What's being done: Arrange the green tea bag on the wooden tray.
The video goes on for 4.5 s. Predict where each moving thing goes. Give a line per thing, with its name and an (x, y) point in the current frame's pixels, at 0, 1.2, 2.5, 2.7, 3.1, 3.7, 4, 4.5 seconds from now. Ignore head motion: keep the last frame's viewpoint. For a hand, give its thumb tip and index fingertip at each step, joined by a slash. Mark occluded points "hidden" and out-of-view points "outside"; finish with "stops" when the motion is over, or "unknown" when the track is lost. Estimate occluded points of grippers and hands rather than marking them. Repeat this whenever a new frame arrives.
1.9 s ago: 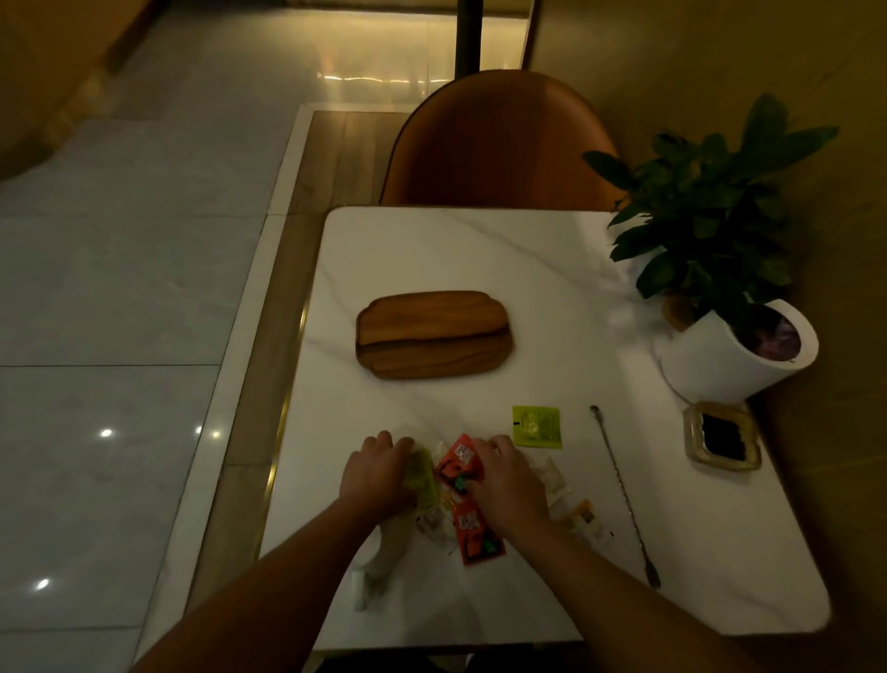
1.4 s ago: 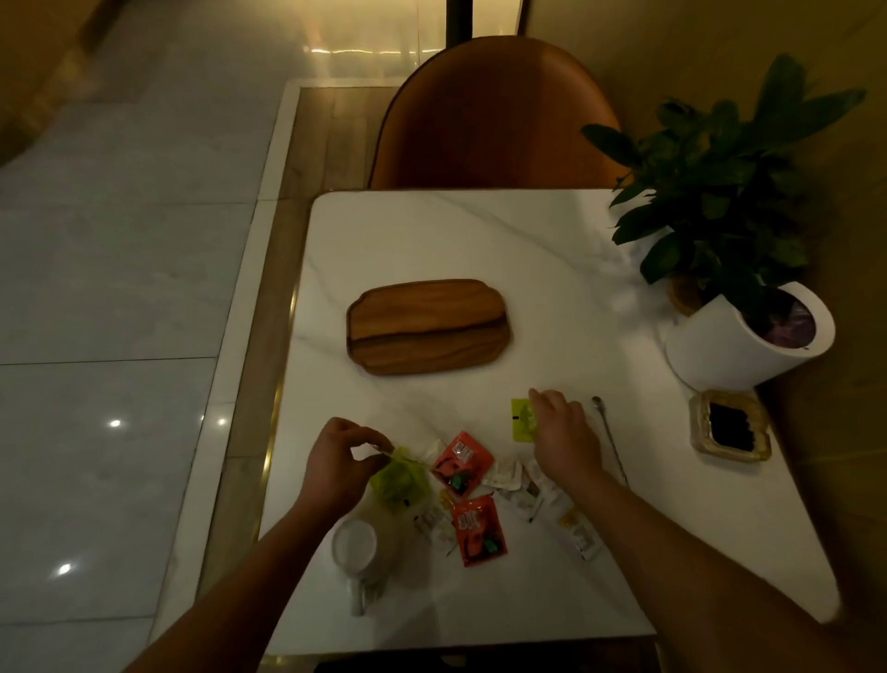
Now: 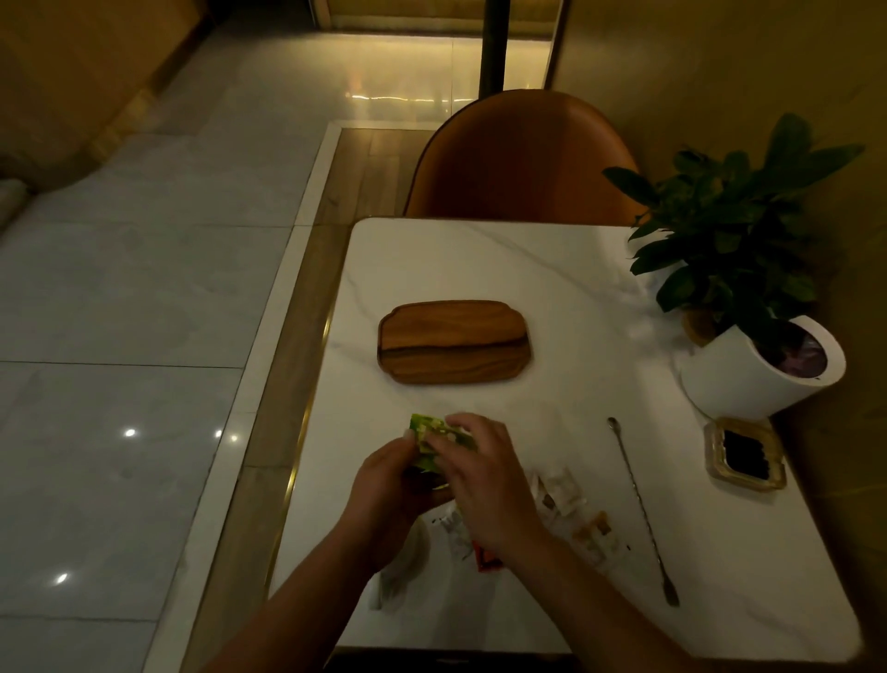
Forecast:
green tea bag: (427, 452) (411, 446) (300, 460) (311, 470) (337, 466) (359, 452) hidden hidden
green tea bag: (441, 437) (425, 429) hidden hidden hidden hidden hidden hidden
green tea bag: hidden (426, 505) (408, 487) (413, 468) (368, 452) (398, 451) (401, 453) (405, 459)
left hand: (416, 436)/(445, 443) (415, 448)/(430, 444) (300, 455)/(307, 447) (310, 460)/(315, 453) (339, 447)/(360, 447) (364, 444)/(386, 440) (368, 438)/(400, 440) (376, 441)/(411, 444)
right hand: (440, 456)/(426, 433) (440, 464)/(444, 480) (431, 473)/(402, 446) (417, 445)/(414, 435) (393, 458)/(380, 451) (418, 453)/(425, 456) (410, 463)/(421, 464) (411, 471)/(426, 455)

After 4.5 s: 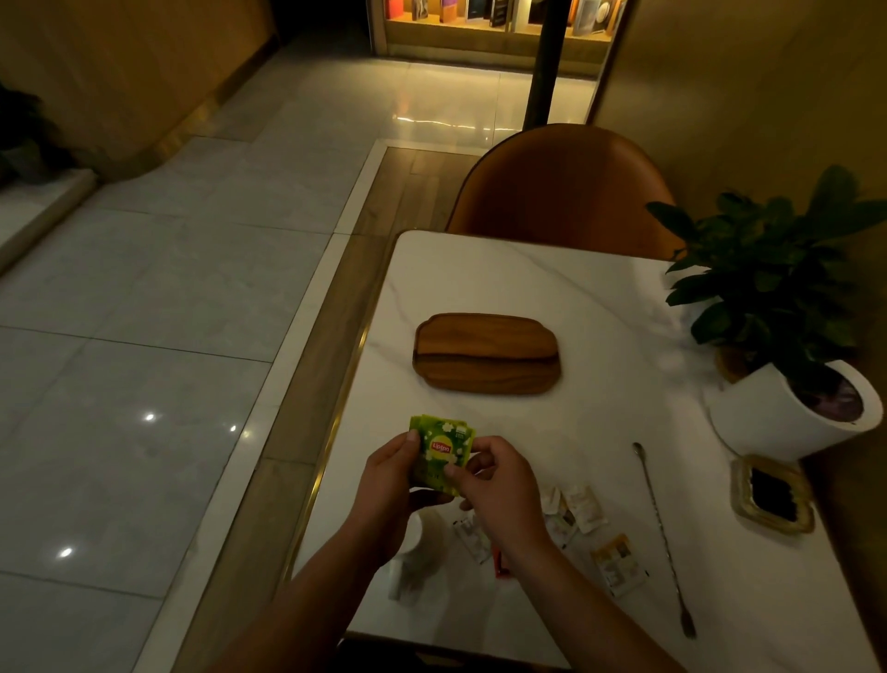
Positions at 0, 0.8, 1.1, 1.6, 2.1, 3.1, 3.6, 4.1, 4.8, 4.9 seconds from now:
green tea bag: (441, 452) (475, 440) (479, 424) (449, 380) (460, 336) (456, 338) (457, 338) (458, 336) (450, 330) (450, 329)
left hand: (416, 432)/(447, 439) (461, 428)/(482, 438) (465, 414)/(481, 426) (431, 368)/(441, 373) (423, 389)/(398, 360) stops
right hand: (445, 464)/(460, 451) (498, 452)/(491, 445) (499, 440)/(493, 445) (471, 389)/(466, 385) (475, 343)/(475, 343) (457, 359)/(452, 329) (457, 358)/(452, 330) (457, 356)/(455, 333) (449, 350)/(448, 328) (449, 350)/(448, 327)

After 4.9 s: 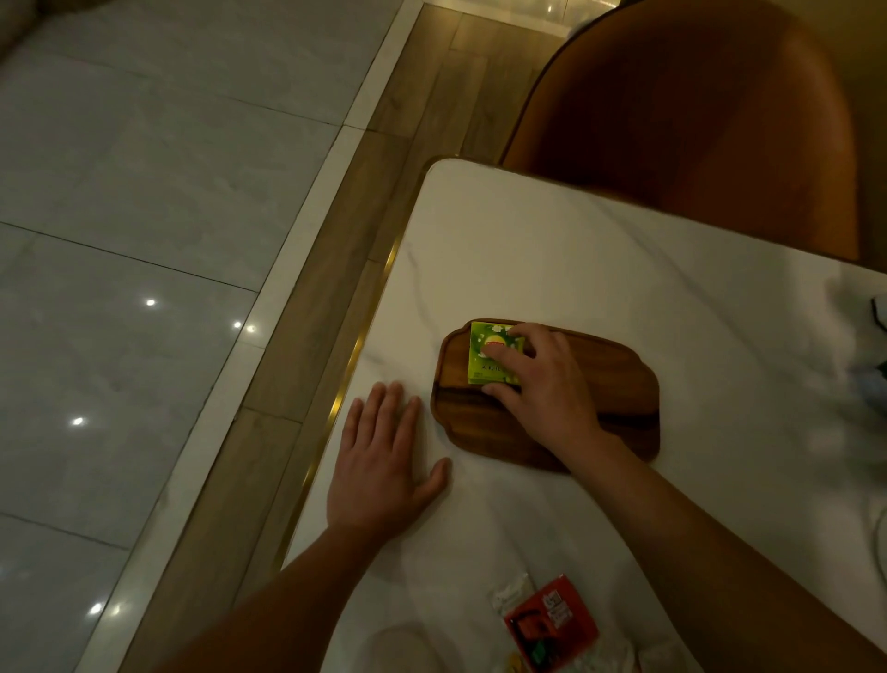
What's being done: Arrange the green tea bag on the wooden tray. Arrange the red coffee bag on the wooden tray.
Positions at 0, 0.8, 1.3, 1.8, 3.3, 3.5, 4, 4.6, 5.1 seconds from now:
red Nescafe coffee bag: (550, 624) (550, 624) (550, 624) (550, 624) outside (582, 660) outside outside outside
left hand: (445, 457)/(410, 396) (445, 457)/(409, 395) (446, 459)/(411, 398) (421, 493)/(414, 441) (536, 639)/(541, 627) (555, 653)/(554, 636) outside/(572, 659) (574, 665)/outside (587, 657)/outside
right hand: (489, 388)/(492, 348) (490, 387)/(493, 348) (518, 414)/(531, 375) (761, 636)/(758, 612) outside outside outside outside outside

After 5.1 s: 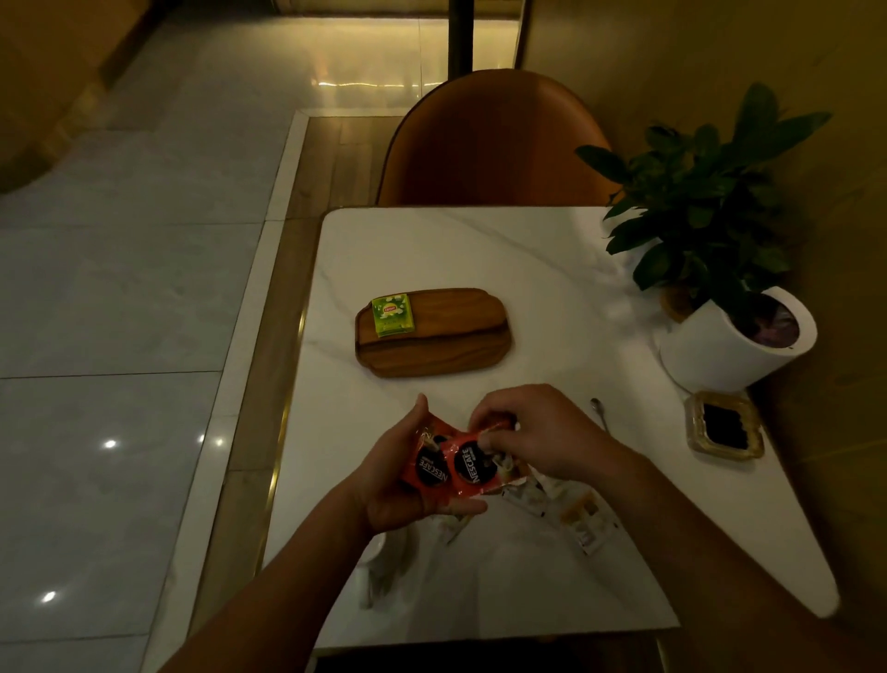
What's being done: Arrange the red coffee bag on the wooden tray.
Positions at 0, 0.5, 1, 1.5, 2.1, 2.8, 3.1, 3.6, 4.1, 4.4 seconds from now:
red Nescafe coffee bag: (480, 462) (447, 459) (443, 439) (479, 458) (462, 473) (470, 428) (464, 420) (428, 396) (439, 333) (437, 305)
left hand: (428, 395)/(489, 442) (435, 401)/(489, 437) (387, 397)/(452, 394) (428, 394)/(486, 436) (458, 397)/(507, 468) (453, 395)/(462, 405) (448, 392)/(455, 399) (415, 369)/(419, 374) (383, 360)/(355, 336) (396, 375)/(353, 335)
right hand: (478, 438)/(468, 428) (454, 434)/(450, 395) (467, 441)/(473, 446) (485, 425)/(482, 421) (453, 433)/(456, 427) (492, 412)/(492, 418) (490, 409)/(484, 419) (449, 388)/(445, 392) (460, 338)/(456, 337) (458, 314)/(453, 311)

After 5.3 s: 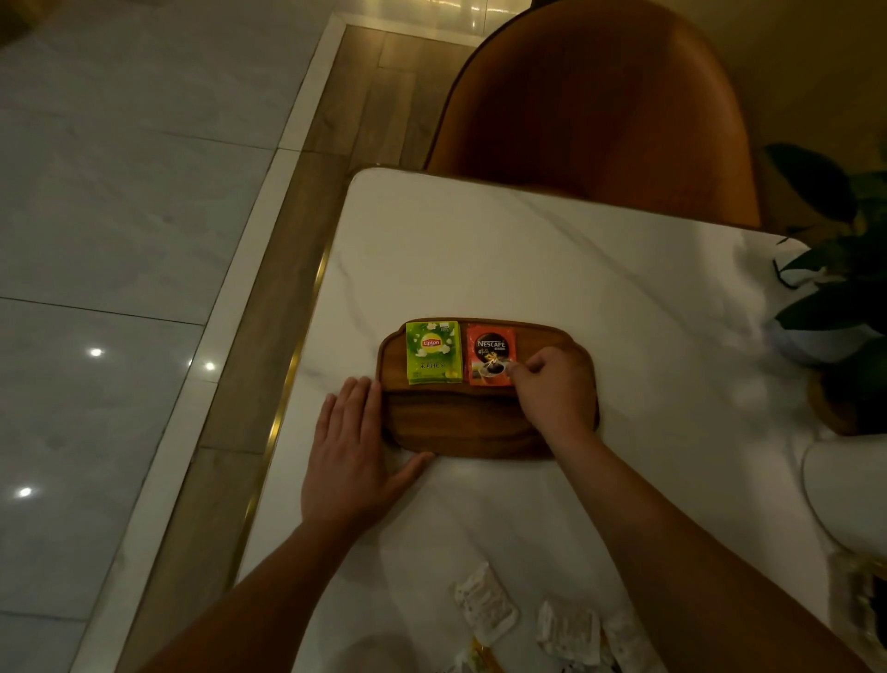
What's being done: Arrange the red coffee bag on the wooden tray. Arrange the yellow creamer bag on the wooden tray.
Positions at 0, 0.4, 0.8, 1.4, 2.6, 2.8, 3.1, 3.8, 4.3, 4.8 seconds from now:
yellow creamer bag: (477, 660) (477, 660) (477, 660) (477, 660) (477, 660) (477, 660) (485, 671) (489, 659) outside outside
left hand: (429, 449)/(374, 380) (428, 448)/(373, 381) (428, 448)/(373, 381) (427, 447)/(374, 382) (397, 485)/(380, 430) (446, 611)/(447, 576) outside/(489, 642) outside outside outside
right hand: (512, 361)/(523, 373) (473, 386)/(489, 322) (468, 377)/(488, 323) (471, 383)/(478, 326) (544, 537)/(546, 511) (563, 628)/(558, 606) outside/(588, 638) outside outside outside

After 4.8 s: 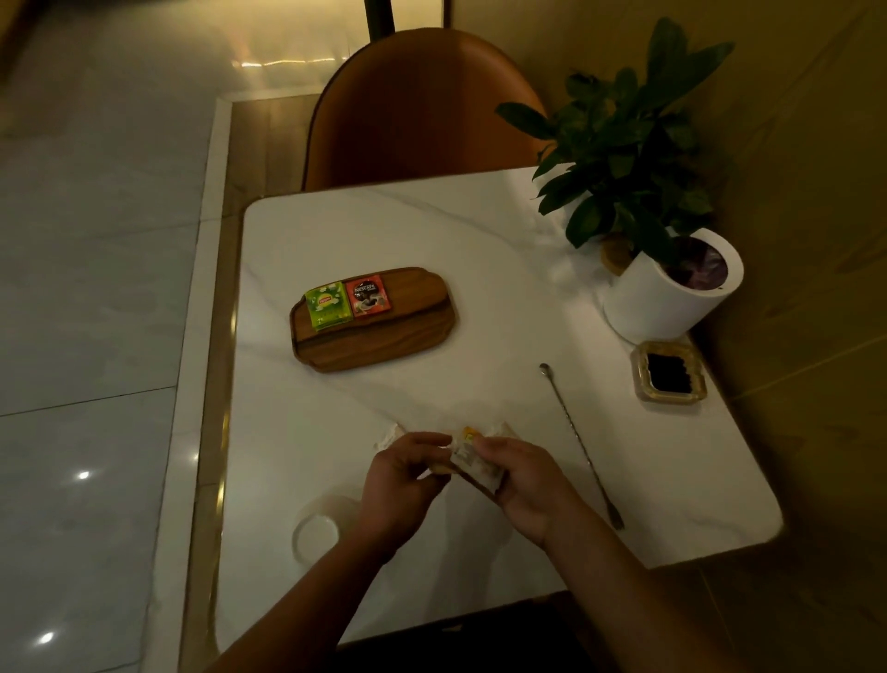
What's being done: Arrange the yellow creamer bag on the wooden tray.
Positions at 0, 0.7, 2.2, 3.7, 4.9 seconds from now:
yellow creamer bag: (438, 462) (439, 455) (365, 446) (396, 467) (427, 443)
yellow creamer bag: (475, 459) (478, 413) hidden hidden hidden
left hand: (443, 481)/(462, 457) (424, 455)/(429, 445) (350, 449)/(349, 438) (385, 465)/(385, 455) (395, 435)/(423, 432)
right hand: (471, 445)/(462, 445) (493, 415)/(492, 404) (480, 457)/(476, 439) (469, 429)/(482, 430) (442, 448)/(448, 457)

